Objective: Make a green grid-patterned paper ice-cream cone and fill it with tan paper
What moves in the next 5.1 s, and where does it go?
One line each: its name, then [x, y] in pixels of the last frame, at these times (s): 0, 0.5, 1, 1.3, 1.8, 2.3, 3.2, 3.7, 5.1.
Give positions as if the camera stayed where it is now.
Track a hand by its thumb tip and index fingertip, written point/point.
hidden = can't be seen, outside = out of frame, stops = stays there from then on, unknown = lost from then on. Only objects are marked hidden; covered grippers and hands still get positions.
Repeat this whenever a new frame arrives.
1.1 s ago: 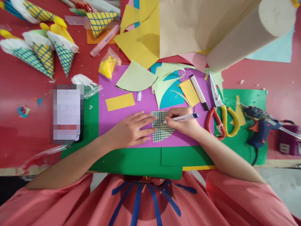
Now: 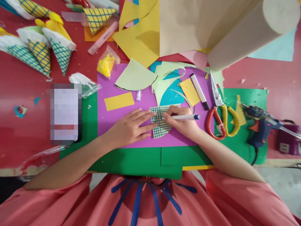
white marker with blue end: [182, 117] [181, 119] [184, 120] [182, 118] [181, 120] [179, 121] [187, 115] [182, 110] [181, 112]
green grid-patterned paper sector: [162, 121] [161, 120] [161, 114] [161, 114] [160, 115] [161, 114] [161, 123] stops
left hand: [147, 132]/[158, 126] [148, 133]/[158, 125] [147, 131]/[157, 123] [148, 131]/[157, 124] [148, 131]/[157, 124] [148, 132]/[157, 124] [150, 141]/[155, 132] [150, 140]/[156, 133] [150, 138]/[155, 133]
right hand: [164, 114]/[172, 121] [163, 119]/[173, 126] [165, 115]/[171, 122] [164, 115]/[171, 122] [163, 118]/[172, 125] [163, 124]/[172, 128] [166, 112]/[171, 119] [161, 106]/[167, 112] [163, 111]/[172, 118]

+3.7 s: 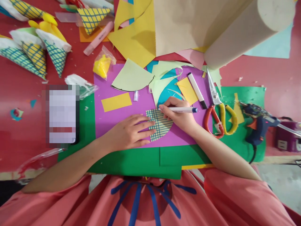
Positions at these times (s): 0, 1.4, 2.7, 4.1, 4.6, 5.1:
white marker with blue end: [179, 109] [178, 112] [179, 114] [176, 116] [175, 118] [174, 119]
green grid-patterned paper sector: [159, 123] [159, 123] [157, 116] stops
left hand: [148, 140]/[154, 133] [148, 138]/[153, 133] [146, 132]/[155, 125] stops
right hand: [158, 106]/[165, 112] [161, 111]/[170, 118] [161, 110]/[168, 119] [161, 118]/[171, 123] [161, 121]/[172, 124] [161, 123]/[171, 126]

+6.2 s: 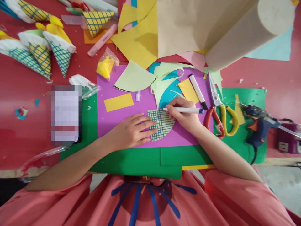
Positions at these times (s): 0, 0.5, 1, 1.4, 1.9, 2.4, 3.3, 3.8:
right hand: [167, 106]/[169, 111] [166, 107]/[169, 112] [166, 109]/[170, 114] [167, 110]/[170, 115] [167, 111]/[171, 117] stops

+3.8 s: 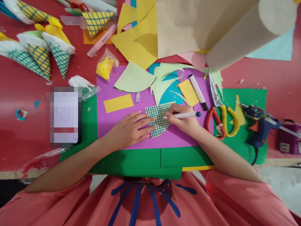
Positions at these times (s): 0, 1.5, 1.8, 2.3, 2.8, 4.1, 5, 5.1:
green grid-patterned paper sector: [159, 119] [156, 110] [156, 110] [156, 110] [156, 110] [155, 129] stops
left hand: [148, 134]/[155, 127] [148, 134]/[157, 126] [148, 135]/[158, 127] [147, 134]/[158, 127] [147, 134]/[158, 127] [149, 141]/[159, 132] [148, 140]/[158, 131] [148, 140]/[158, 130]
right hand: [166, 113]/[172, 120] [165, 113]/[169, 120] [165, 114]/[170, 120] [166, 116]/[175, 122] [167, 118]/[176, 123] [165, 113]/[164, 114] [163, 115]/[165, 119] [163, 115]/[165, 120]

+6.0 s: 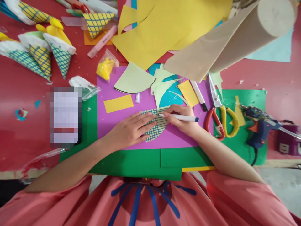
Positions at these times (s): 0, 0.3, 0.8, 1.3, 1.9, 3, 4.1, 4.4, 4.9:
green grid-patterned paper sector: [154, 124] [154, 124] [154, 124] [154, 123] [153, 118] [154, 119] [154, 130] stops
left hand: [147, 134]/[157, 123] [146, 133]/[156, 124] [147, 134]/[156, 123] [147, 134]/[156, 123] [146, 133]/[156, 125] [146, 133]/[156, 125] [147, 140]/[158, 129] stops
right hand: [164, 114]/[164, 117] [162, 115]/[162, 116] [162, 116]/[166, 121] [163, 119]/[169, 125] [163, 118]/[165, 121] [162, 124]/[170, 129] [165, 113]/[165, 118] [164, 113]/[164, 117] [164, 115]/[167, 122]

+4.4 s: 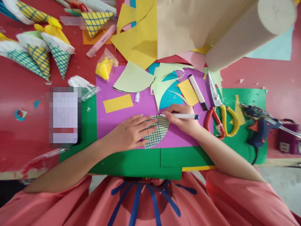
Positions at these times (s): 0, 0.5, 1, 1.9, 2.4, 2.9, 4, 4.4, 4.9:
white marker with blue end: [180, 116] [180, 117] [183, 117] [179, 117] [180, 119] [181, 117] [180, 121] [186, 114] [183, 115]
green grid-patterned paper sector: [154, 130] [154, 130] [154, 130] [153, 124] [153, 124] [151, 120] [152, 120] [152, 120] [152, 130]
left hand: [146, 140]/[157, 128] [146, 139]/[157, 128] [147, 139]/[158, 127] [147, 132]/[157, 122] [147, 132]/[157, 122] [145, 129]/[156, 119] [144, 130]/[156, 122] [144, 130]/[156, 121] [148, 138]/[158, 128]
right hand: [164, 112]/[164, 117] [164, 115]/[167, 121] [166, 115]/[170, 123] [163, 115]/[164, 119] [163, 119]/[171, 126] [164, 115]/[166, 121] [164, 122]/[170, 128] [169, 110]/[172, 118] [166, 111]/[167, 118]

